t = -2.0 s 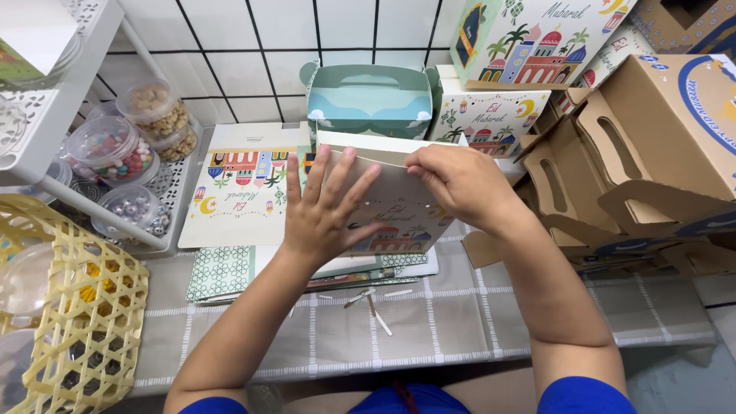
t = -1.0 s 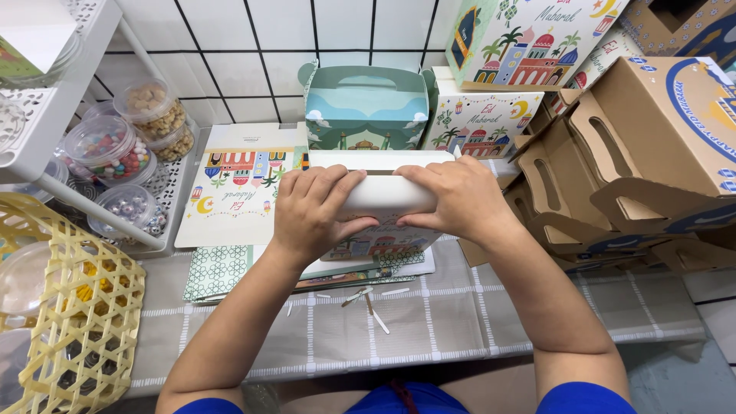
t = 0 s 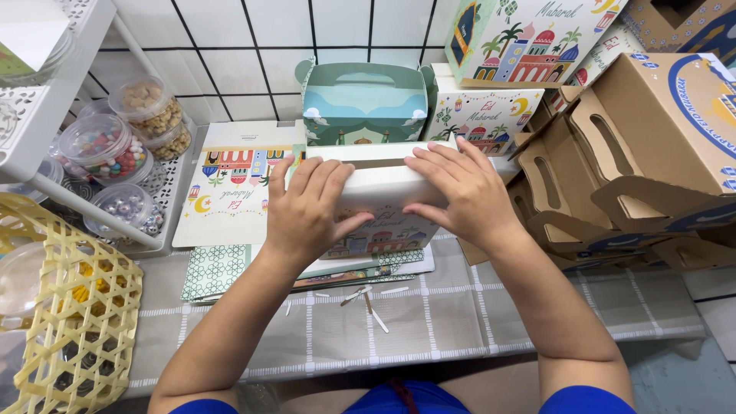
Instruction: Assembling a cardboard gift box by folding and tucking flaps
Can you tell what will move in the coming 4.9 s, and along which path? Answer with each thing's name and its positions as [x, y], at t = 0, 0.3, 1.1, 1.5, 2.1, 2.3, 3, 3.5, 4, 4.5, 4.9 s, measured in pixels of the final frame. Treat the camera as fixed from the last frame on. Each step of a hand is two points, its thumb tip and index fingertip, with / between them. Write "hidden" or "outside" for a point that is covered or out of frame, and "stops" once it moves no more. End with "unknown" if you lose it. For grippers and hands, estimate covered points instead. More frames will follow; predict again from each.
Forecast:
white and mint Eid Mubarak gift box: [381, 202] [381, 202] [383, 205] [384, 203] [380, 203] [378, 202] [380, 187] [382, 181] stops
left hand: [370, 212]/[350, 166] [387, 194]/[382, 161] [389, 198]/[381, 177] [379, 195]/[372, 167] [354, 195]/[343, 176] [357, 195]/[347, 176] [360, 185]/[369, 156] [392, 198]/[388, 156] [395, 196]/[391, 154] [385, 201]/[386, 154] [391, 198]/[385, 154]
right hand: [403, 208]/[406, 160] [405, 206]/[408, 164] [421, 204]/[426, 179] [437, 194]/[438, 158] [432, 192]/[436, 175] [403, 194]/[405, 167] [395, 160]/[397, 158] [391, 149]/[394, 158] [406, 150]/[400, 145] [423, 195]/[429, 120] [404, 198]/[405, 140]

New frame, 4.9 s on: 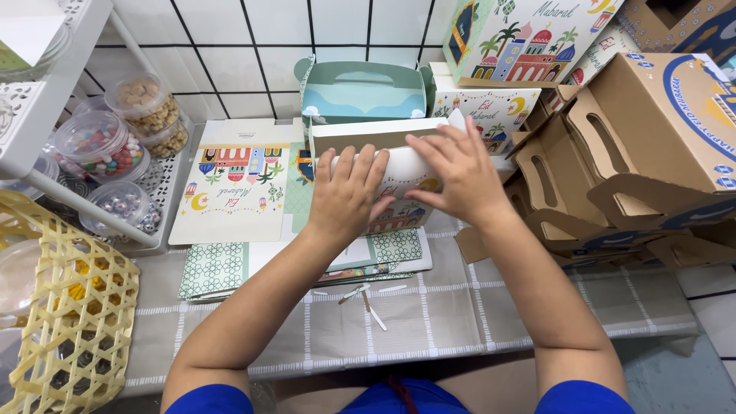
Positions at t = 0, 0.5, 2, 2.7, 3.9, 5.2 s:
white and mint Eid Mubarak gift box: [383, 177] [384, 178] [385, 175] [351, 160] [360, 169] [373, 175]
left hand: [391, 196]/[385, 152] [393, 193]/[383, 155] [383, 220]/[343, 188] [381, 212]/[336, 159] [393, 217]/[376, 175] [376, 217]/[369, 216]
right hand: [403, 196]/[405, 138] [398, 196]/[405, 149] [409, 177]/[412, 147] [430, 174]/[429, 143] [391, 185]/[388, 163] [394, 198]/[389, 192]

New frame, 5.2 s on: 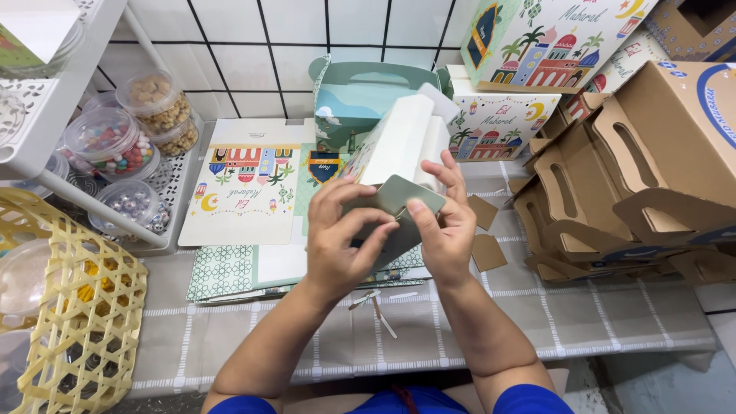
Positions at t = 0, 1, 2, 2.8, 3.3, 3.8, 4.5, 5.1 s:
white and mint Eid Mubarak gift box: [391, 178] [356, 161] [318, 148] [327, 145] [324, 143] [326, 142] [320, 143] [318, 142]
left hand: [394, 222]/[387, 221] [347, 226]/[318, 138] [359, 184]/[353, 168] [385, 198]/[389, 194] [377, 194]/[377, 194] [371, 191]/[372, 188] [367, 188]/[364, 188] [359, 188]/[356, 196]
right hand: [412, 203]/[407, 197] [481, 172]/[482, 138] [366, 200]/[379, 169] [398, 187]/[420, 166] [402, 185]/[404, 150] [383, 184]/[390, 167] [385, 181]/[384, 184] [375, 188]/[378, 187]

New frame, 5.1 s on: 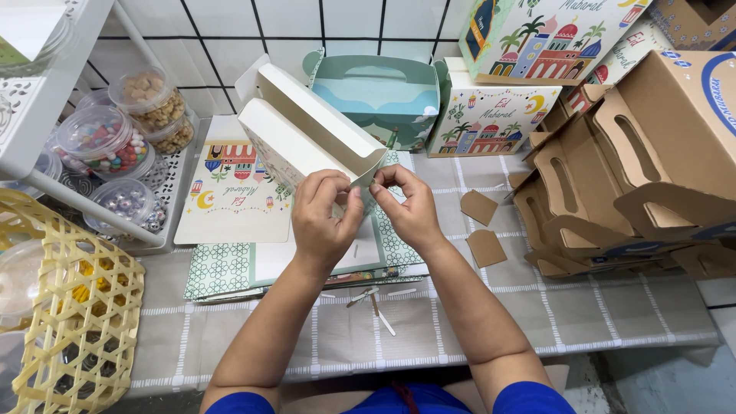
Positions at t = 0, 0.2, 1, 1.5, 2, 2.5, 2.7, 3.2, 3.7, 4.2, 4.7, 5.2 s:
white and mint Eid Mubarak gift box: [312, 140] [310, 143] [358, 159] [381, 180] [382, 183] [365, 181] [362, 188] [371, 221] [362, 197] [347, 158] [344, 159] [341, 161]
left hand: [354, 187]/[351, 195] [341, 184]/[341, 194] [416, 231]/[422, 225] [433, 265]/[438, 252] [412, 232]/[360, 164] [375, 223]/[371, 200] [389, 238]/[387, 217] [376, 263]/[332, 187] [368, 258]/[324, 191] [366, 192]/[312, 146] [363, 202]/[346, 165] [358, 202]/[346, 183]
right hand: [372, 186]/[374, 185] [366, 198]/[366, 197] [461, 154]/[424, 154] [423, 190]/[429, 139] [424, 202]/[428, 148] [446, 191]/[452, 160] [441, 209]/[445, 187] [434, 224]/[444, 196] [433, 208]/[442, 183] [382, 190]/[392, 168] [383, 204]/[364, 180] [372, 206]/[362, 179]

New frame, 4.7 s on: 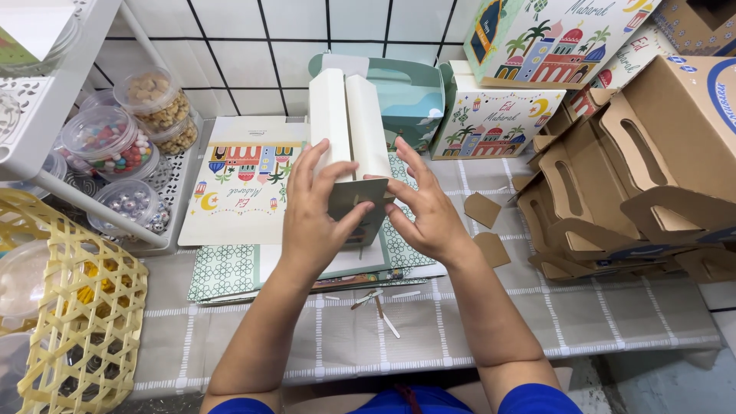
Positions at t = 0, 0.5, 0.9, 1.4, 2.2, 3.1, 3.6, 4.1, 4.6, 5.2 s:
left hand: [369, 204]/[353, 166] [365, 204]/[353, 184] [360, 192]/[343, 173] [368, 203]/[353, 179] [370, 198]/[318, 152] [363, 190]/[333, 148] [370, 188]/[308, 139] [367, 188]/[303, 144] [373, 183]/[357, 172] [372, 190]/[357, 182]
right hand: [389, 206]/[370, 182] [378, 208]/[369, 181] [376, 192]/[376, 175] [368, 206]/[373, 179] [401, 181]/[413, 161] [392, 198]/[397, 151] [389, 201]/[392, 163] [387, 197]/[394, 161] [382, 194]/[390, 161] [387, 194]/[390, 188]

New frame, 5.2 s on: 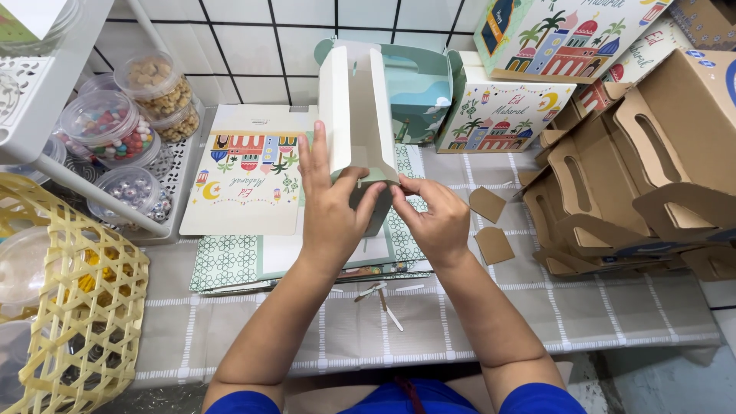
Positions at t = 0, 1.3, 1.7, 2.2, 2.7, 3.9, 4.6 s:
white and mint Eid Mubarak gift box: [359, 140] [296, 127] [300, 111] [290, 114] [289, 114] stops
left hand: [380, 183]/[366, 174] [289, 165]/[300, 125] [292, 146]/[308, 122] [276, 147]/[262, 140] [270, 152]/[268, 147] [271, 154]/[269, 127] [268, 154]/[261, 119]
right hand: [396, 187]/[399, 181] [334, 153]/[335, 147] [343, 133]/[341, 117] [343, 133]/[339, 122] [338, 134]/[334, 127] [337, 131]/[333, 126] [335, 130]/[326, 117]

